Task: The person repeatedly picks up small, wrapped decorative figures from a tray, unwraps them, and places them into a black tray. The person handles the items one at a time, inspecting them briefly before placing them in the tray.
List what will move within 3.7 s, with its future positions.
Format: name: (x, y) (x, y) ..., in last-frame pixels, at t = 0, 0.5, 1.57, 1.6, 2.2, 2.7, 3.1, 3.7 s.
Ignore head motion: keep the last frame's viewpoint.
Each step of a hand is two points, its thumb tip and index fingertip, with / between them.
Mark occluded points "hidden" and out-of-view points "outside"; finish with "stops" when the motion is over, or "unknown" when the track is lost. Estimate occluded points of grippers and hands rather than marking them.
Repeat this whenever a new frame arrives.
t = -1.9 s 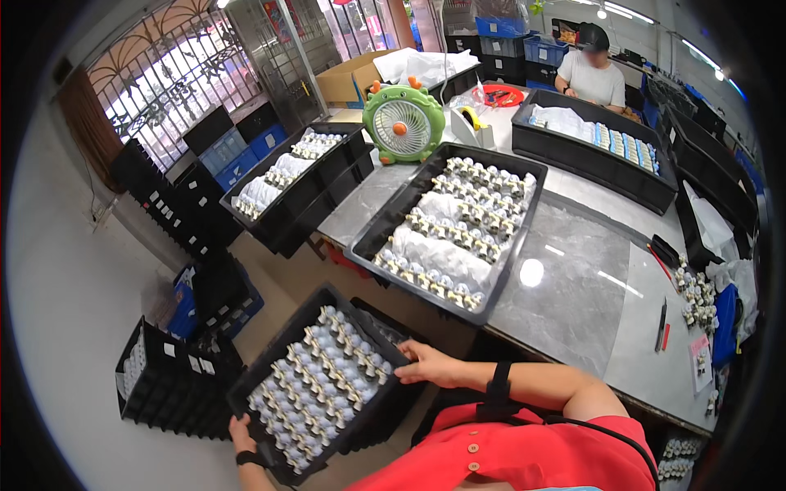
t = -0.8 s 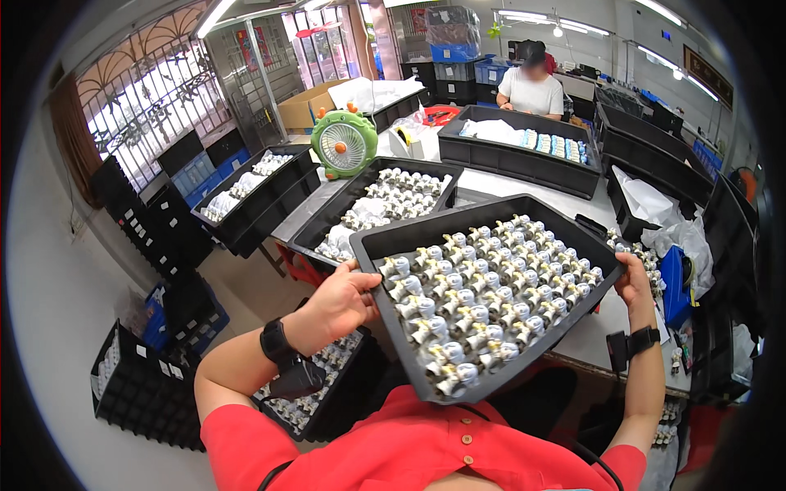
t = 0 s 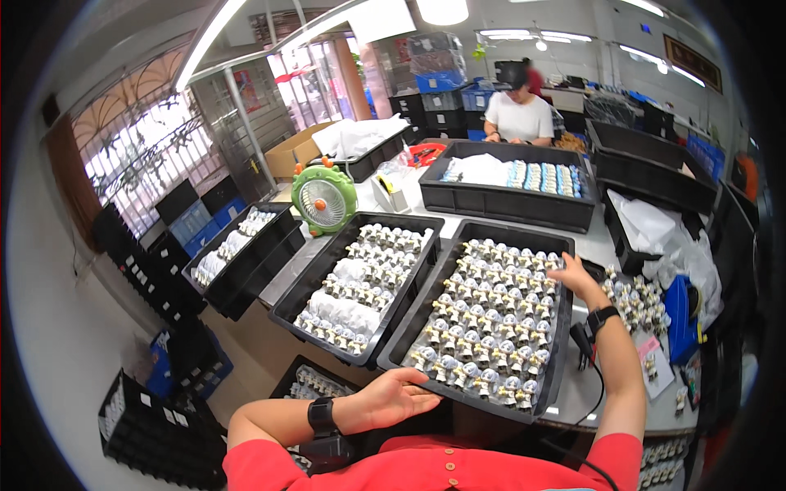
black plastic tray of figurines: (489, 319) (510, 306) (500, 302) stops
small white and gold figurine: (421, 361) (454, 353) (452, 351) (452, 351) (455, 283) stops
left hand: (423, 377)/(436, 384) (448, 383)/(462, 390) (433, 352)/(447, 342) (432, 329)/(444, 316) (453, 289)/(457, 262) (456, 293)/(457, 265) (443, 277)/(452, 264) (445, 274)/(454, 269)
right hand: (549, 274)/(565, 253) (559, 288)/(563, 267) (456, 365)/(451, 343) (456, 360)/(452, 336) (464, 303)/(457, 268) (454, 315)/(461, 269) (457, 310)/(462, 267) (457, 309)/(459, 272)

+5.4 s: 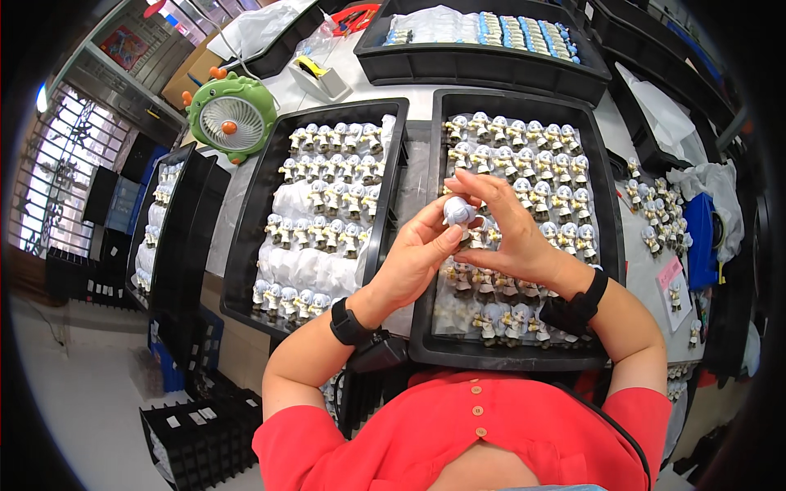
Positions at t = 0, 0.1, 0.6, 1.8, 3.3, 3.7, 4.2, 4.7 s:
small white and gold figurine: (459, 216) (459, 219) (446, 206) (298, 184) (299, 187) (305, 193) stops
small white and gold figurine: (461, 277) (461, 277) (461, 277) (461, 277) (461, 277) (461, 277) (461, 275) (458, 250)
left hand: (460, 224)/(471, 194) (451, 215)/(470, 195) (430, 198)/(454, 188) (302, 189)/(295, 176) (307, 190)/(297, 180) (310, 188)/(304, 182) (334, 156)/(333, 136) (447, 210)/(448, 182)
right hand: (459, 252)/(457, 173) (461, 251)/(454, 185) (465, 243)/(470, 194) (481, 209)/(483, 203) (479, 216)/(478, 210) (477, 230)/(476, 218) (475, 294)/(461, 254) (476, 263)/(460, 223)

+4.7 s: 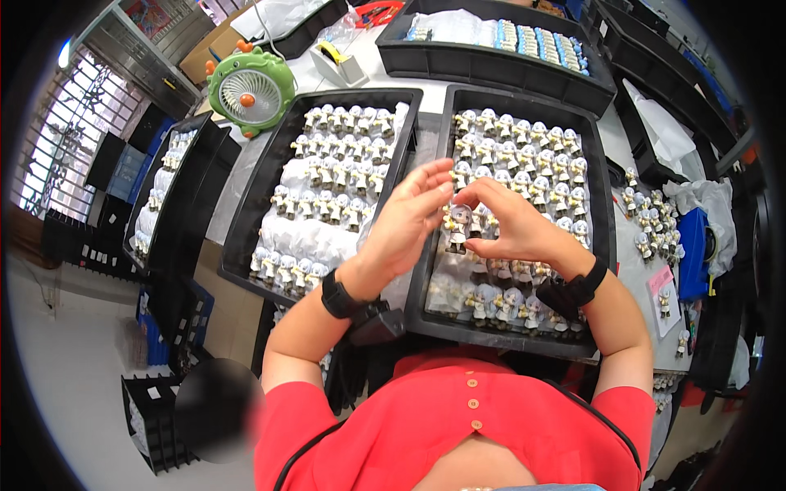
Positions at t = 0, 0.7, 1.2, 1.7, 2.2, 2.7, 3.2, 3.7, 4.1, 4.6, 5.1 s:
small white and gold figurine: (458, 226) (461, 197) (470, 188) (471, 190) (472, 192) (458, 183) (451, 179) (458, 177) (455, 178) (289, 152) (302, 159)
left hand: (450, 187)/(454, 165) (444, 181)/(459, 167) (458, 191)/(451, 158) (472, 202)/(480, 183) (451, 182)/(481, 176) (438, 175)/(461, 166) (432, 172)/(451, 162) (427, 165)/(456, 155) (456, 182)/(456, 154) (298, 151)/(290, 138) (309, 162)/(301, 152)
right hand: (473, 244)/(462, 204) (469, 238)/(459, 172) (471, 229)/(471, 163) (465, 234)/(465, 162) (463, 236)/(476, 142) (466, 220)/(479, 177) (469, 215)/(479, 190) (474, 212)/(476, 185) (474, 215)/(472, 185) (484, 192)/(479, 178) (487, 189)/(483, 179)

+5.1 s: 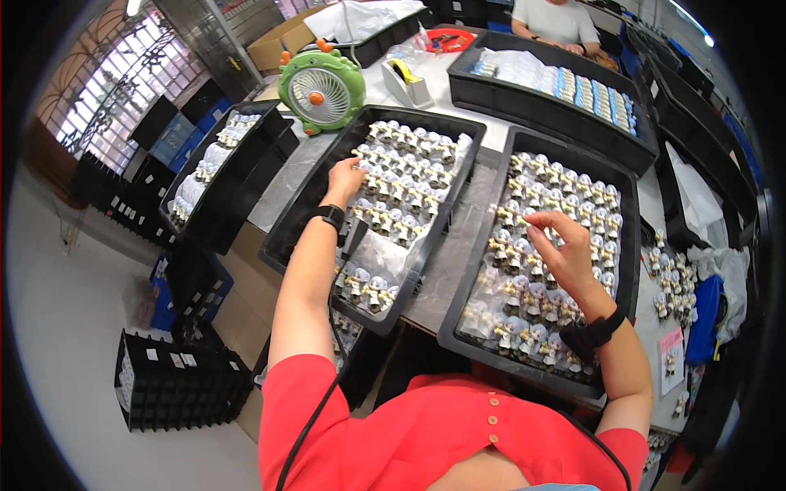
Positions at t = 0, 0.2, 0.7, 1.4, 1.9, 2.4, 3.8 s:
small white and gold figurine: (513, 293) (513, 293) (514, 286) (530, 223) stops
left hand: (364, 172)/(357, 160) (358, 166)/(350, 154) (513, 216)/(521, 197) (515, 222)/(524, 204) (504, 208)/(523, 201) (507, 211)/(522, 201) (511, 218)/(534, 216)
right hand: (532, 228)/(530, 219) (521, 244)/(520, 234) (507, 306)/(505, 281) (518, 253)/(538, 189) (510, 263)/(540, 180) unknown

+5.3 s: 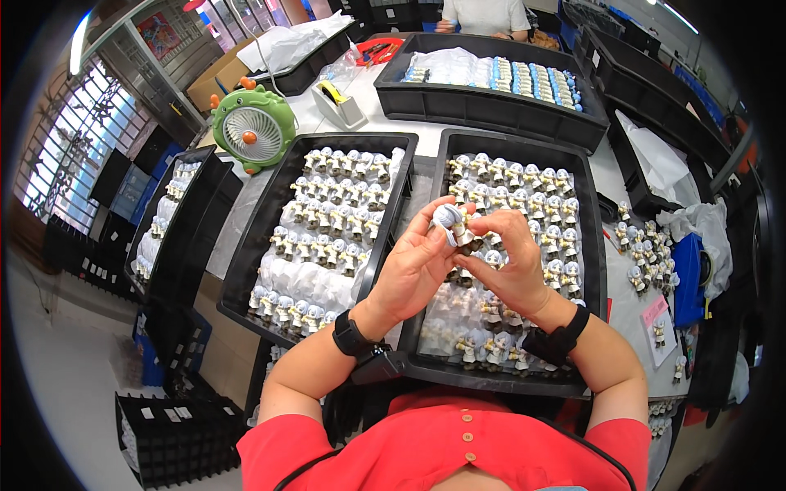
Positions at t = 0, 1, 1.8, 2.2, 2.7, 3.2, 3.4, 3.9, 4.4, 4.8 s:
small white and gold figurine: (452, 226) (279, 196) (293, 191) (295, 191) (297, 191) (297, 190) (292, 192) hidden hidden hidden
small white and gold figurine: (490, 307) (490, 307) (490, 307) (490, 307) (490, 307) (490, 307) (490, 307) (490, 307) (495, 306) (456, 260)
left hand: (440, 229)/(452, 195) (278, 199)/(275, 193) (286, 197)/(288, 187) (290, 206)/(292, 188) (291, 204)/(290, 193) (294, 208)/(293, 189) (291, 208)/(287, 184) (342, 252)/(349, 219) (467, 270)/(477, 249) (456, 252)/(466, 221)
right hand: (464, 257)/(475, 229) (479, 235)/(477, 224) (481, 233)/(479, 224) (480, 236)/(478, 228) (481, 235)/(479, 227) (479, 239)/(478, 232) (477, 241)/(475, 234) (482, 238)/(482, 228) (506, 316)/(498, 279) (470, 276)/(475, 224)

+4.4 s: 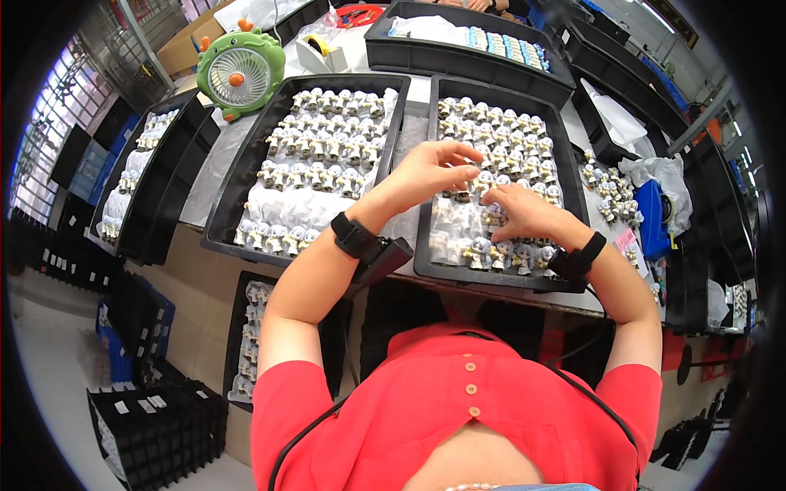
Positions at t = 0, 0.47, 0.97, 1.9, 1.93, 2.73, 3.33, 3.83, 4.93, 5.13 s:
small white and gold figurine: (494, 217) (476, 154) (460, 140) (466, 142) (466, 142) (448, 146) (442, 153) (440, 160) (465, 150) (460, 161)
left hand: (476, 174)/(480, 161) (465, 159)/(466, 140) (461, 148)/(454, 126) (446, 130)/(461, 125) (446, 131)/(462, 126) (424, 131)/(447, 133) (415, 130)/(456, 141) (411, 138)/(445, 143) (448, 165)/(439, 134) (464, 180)/(455, 151)
right hand: (498, 235)/(488, 202) (477, 181)/(481, 136) (460, 168)/(468, 122) (467, 178)/(469, 124) (468, 178)/(470, 125) (451, 180)/(449, 128) (461, 188)/(467, 122) (456, 198)/(456, 136) (459, 194)/(464, 130) (457, 204)/(461, 138)

